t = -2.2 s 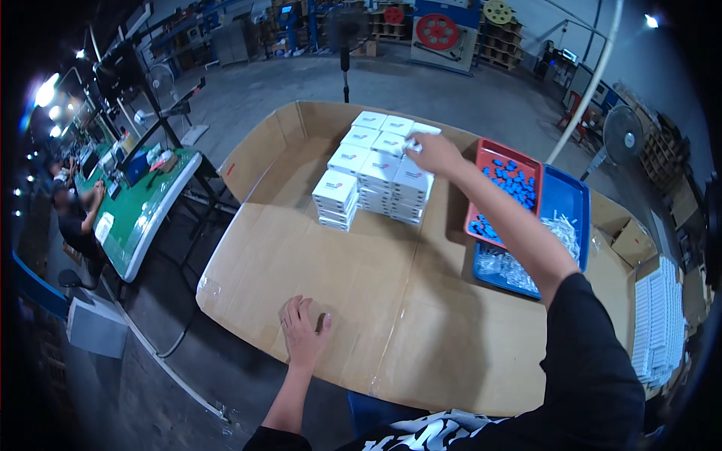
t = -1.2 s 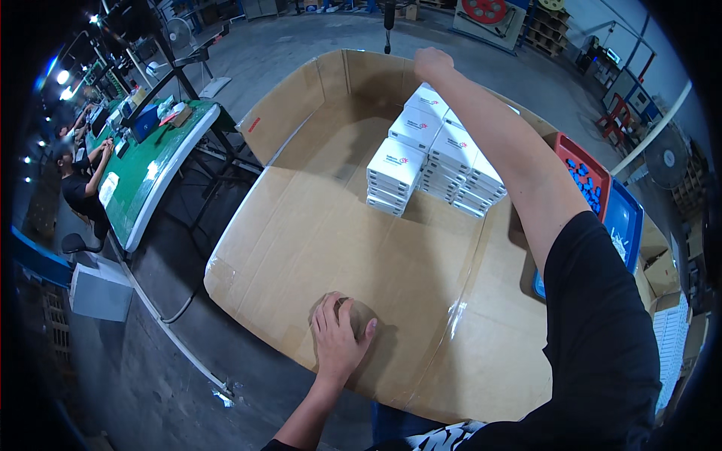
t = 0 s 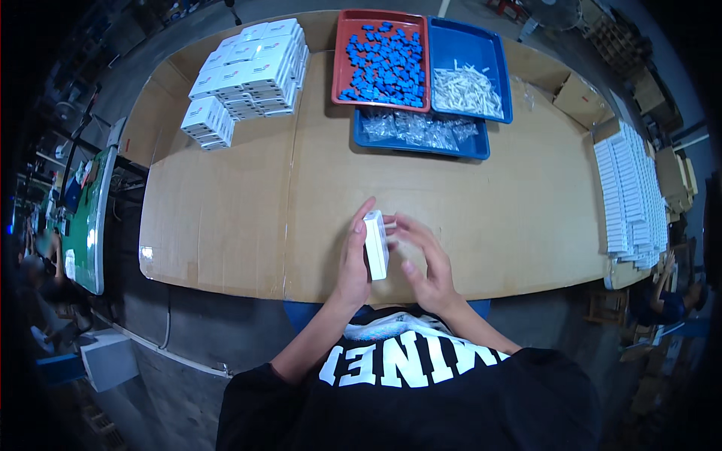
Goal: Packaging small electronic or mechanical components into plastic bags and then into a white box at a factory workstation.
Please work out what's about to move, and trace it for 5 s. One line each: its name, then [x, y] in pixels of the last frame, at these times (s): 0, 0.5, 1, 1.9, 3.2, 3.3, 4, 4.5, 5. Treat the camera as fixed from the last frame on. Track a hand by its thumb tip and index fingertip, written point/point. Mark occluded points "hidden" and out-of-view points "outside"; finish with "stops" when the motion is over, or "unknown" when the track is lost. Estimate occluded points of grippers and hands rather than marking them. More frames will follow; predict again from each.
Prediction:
white square box cover: [382, 244] [373, 243] [372, 259] [370, 263] [374, 250] [377, 258] [383, 252] [375, 258] [381, 253]
left hand: [352, 220]/[377, 202] [335, 237]/[365, 217] [354, 234]/[384, 231] [353, 242]/[379, 238] [374, 248]/[367, 221] [372, 248]/[371, 225] [374, 229]/[397, 231] [362, 238]/[384, 240] [372, 236]/[390, 239]
right hand: [395, 270]/[391, 237] [375, 263]/[382, 216] [368, 282]/[370, 229] [372, 287]/[366, 239] [386, 247]/[376, 219] [384, 251]/[375, 224] [380, 276]/[388, 221] [374, 275]/[377, 235] [389, 268]/[386, 232]

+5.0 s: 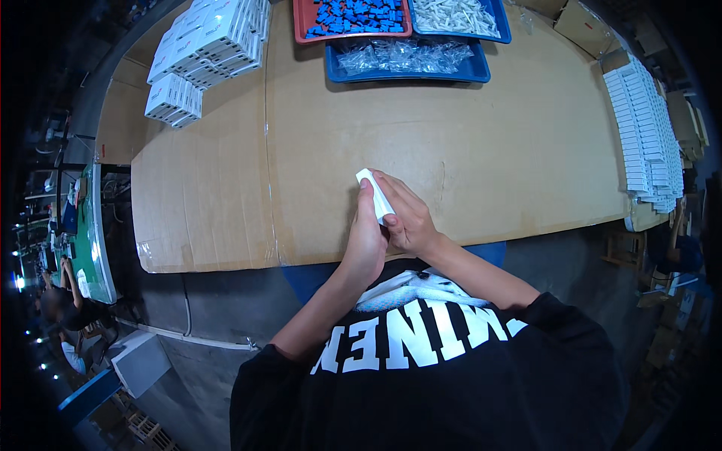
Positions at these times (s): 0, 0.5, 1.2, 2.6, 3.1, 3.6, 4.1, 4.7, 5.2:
white plastic box base: [368, 189] [365, 195] [350, 186] [359, 186] [364, 191] [364, 200] [368, 188] [354, 189] [357, 197]
white square box cover: [380, 198] [378, 202] [364, 191] [372, 188] [374, 193] [378, 196] [377, 185] [364, 186] [367, 193]
left hand: [362, 181]/[386, 182] [355, 184]/[378, 177] [344, 190]/[342, 158] [353, 192]/[348, 152] [364, 195]/[358, 158] [360, 204]/[362, 167] [391, 214]/[349, 147] [356, 231]/[340, 157] [341, 219]/[347, 161]
right hand: [385, 216]/[378, 174] [396, 216]/[379, 173] [369, 228]/[367, 184] [376, 219]/[377, 175] [381, 213]/[381, 175] [386, 219]/[385, 181] [379, 181]/[362, 171] [362, 200]/[357, 168] [372, 197]/[359, 167]

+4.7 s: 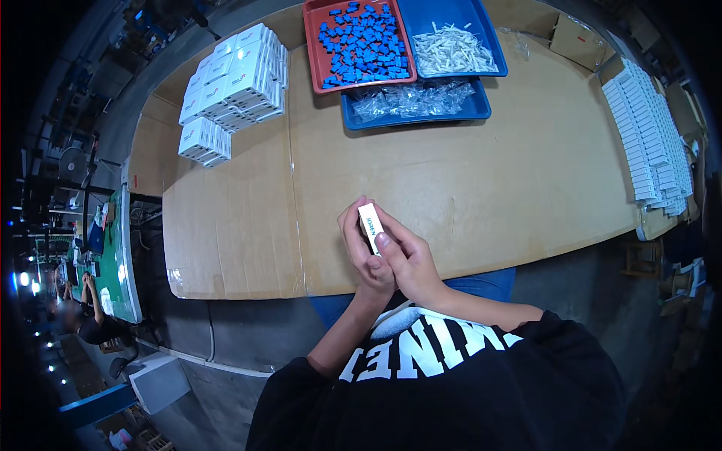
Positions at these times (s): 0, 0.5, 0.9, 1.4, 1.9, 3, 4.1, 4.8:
white plastic box base: [370, 228] [373, 235] [370, 240] [381, 241] [386, 245] [368, 218] [378, 208] [363, 215]
white square box cover: [379, 225] [382, 231] [380, 233] [396, 240] [401, 244] [378, 215] [386, 205] [374, 217]
left hand: [372, 263]/[357, 200] [359, 254]/[364, 204] [372, 256]/[360, 202] [355, 218]/[392, 204] [369, 221]/[407, 211] [365, 213]/[376, 206] [389, 227]/[347, 178] [352, 224]/[359, 189]
right hand: [377, 237]/[373, 209] [386, 234]/[375, 208] [389, 237]/[376, 208] [393, 269]/[382, 209] [393, 281]/[392, 221] [394, 238]/[385, 210] [388, 209]/[382, 205] [382, 241]/[378, 212]

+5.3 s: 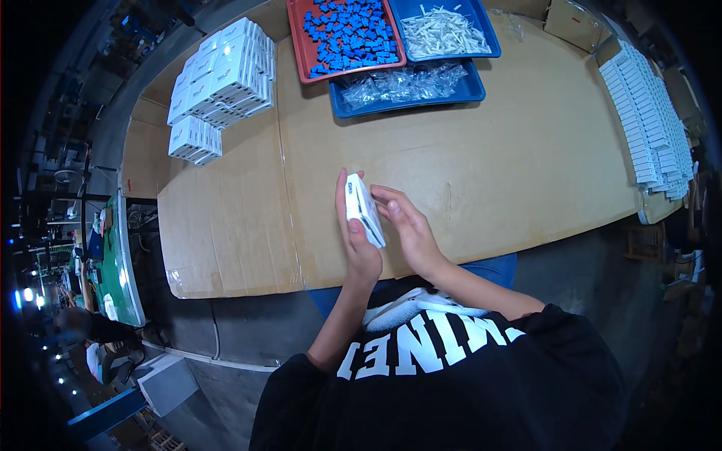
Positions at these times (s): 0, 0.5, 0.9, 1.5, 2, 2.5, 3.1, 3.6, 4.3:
white plastic box base: [358, 210] [357, 212] [359, 222] [375, 234] [382, 240] [359, 210] [353, 188] stops
white square box cover: [371, 211] [366, 210] [371, 214] [389, 233] [397, 235] [417, 203] [407, 174] stops
small clear plastic bag: hidden hidden hidden hidden hidden hidden hidden [370, 88] [377, 186]
left hand: [353, 220]/[341, 173] [359, 235]/[347, 187] [350, 235]/[350, 191] [354, 211]/[389, 203] [363, 218]/[397, 211] [334, 218]/[336, 195] [379, 223]/[372, 200] [362, 231]/[357, 213] [370, 179]/[374, 183]
right hand: [387, 205]/[372, 193] [364, 227]/[361, 197] [372, 225]/[363, 198] [385, 265]/[372, 207] [392, 249]/[388, 201] [417, 221]/[427, 203] [386, 145]/[390, 137] [377, 85]/[373, 82] [393, 179]/[385, 175]

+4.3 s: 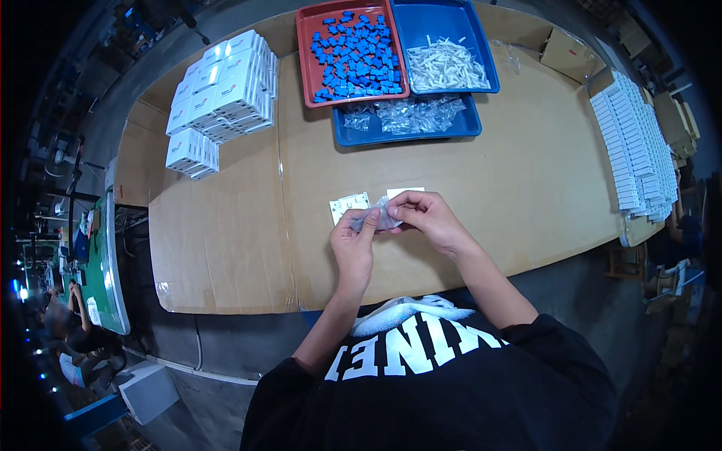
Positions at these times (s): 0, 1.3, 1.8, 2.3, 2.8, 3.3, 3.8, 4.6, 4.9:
small clear plastic bag: [378, 216] [381, 199] [380, 207] [388, 201] [385, 215] [387, 223] [396, 235] [382, 241] [373, 251]
left hand: [372, 210]/[375, 214] [375, 213]/[372, 208] [358, 207]/[367, 204] [362, 207]/[364, 204] [399, 228]/[388, 198] [400, 228]/[391, 204] [395, 226]/[409, 233] [377, 220]/[401, 229] [365, 228]/[391, 237]
right hand: [393, 211]/[386, 207] [395, 200]/[391, 199] [390, 211]/[390, 204] [403, 196]/[396, 185] [400, 207]/[392, 195] [406, 205]/[399, 197] [400, 202]/[383, 228] [409, 164]/[406, 176] [458, 72]/[456, 69]

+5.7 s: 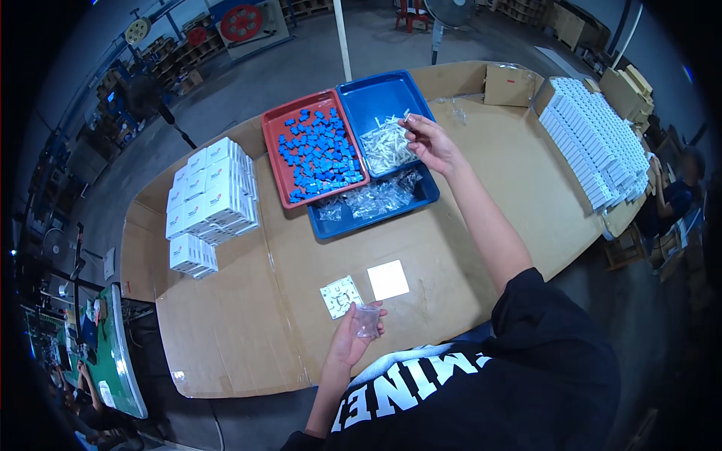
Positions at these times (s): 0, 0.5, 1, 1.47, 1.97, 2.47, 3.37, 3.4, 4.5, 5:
small clear plastic bag: [365, 321] [366, 302] [369, 309] [371, 309] [371, 311] [376, 316] [368, 300] [368, 302] [378, 310] [373, 313]
small white wall plug: [404, 118] [374, 272] [366, 293] [370, 316] [373, 324] [378, 329] [373, 312] [372, 314] [377, 320] [373, 325]
small white wall plug: hidden hidden hidden hidden hidden [406, 130] [384, 255] [381, 261] [377, 318] [372, 323]
left hand: [350, 305]/[378, 304] [349, 287]/[375, 282] [352, 289]/[376, 286] [359, 288]/[381, 286] [354, 292]/[383, 291] [362, 301]/[388, 299] [347, 286]/[376, 281] [347, 287]/[376, 282] [361, 291]/[384, 287] [356, 297]/[384, 297]
right hand: [411, 120]/[406, 119] [382, 269]/[379, 264] [369, 291]/[366, 292] [355, 303]/[377, 305] [377, 214]/[374, 219] [406, 134]/[406, 131] [390, 248]/[387, 246] [388, 256]/[385, 254] [366, 301]/[386, 312] [378, 238]/[378, 244]

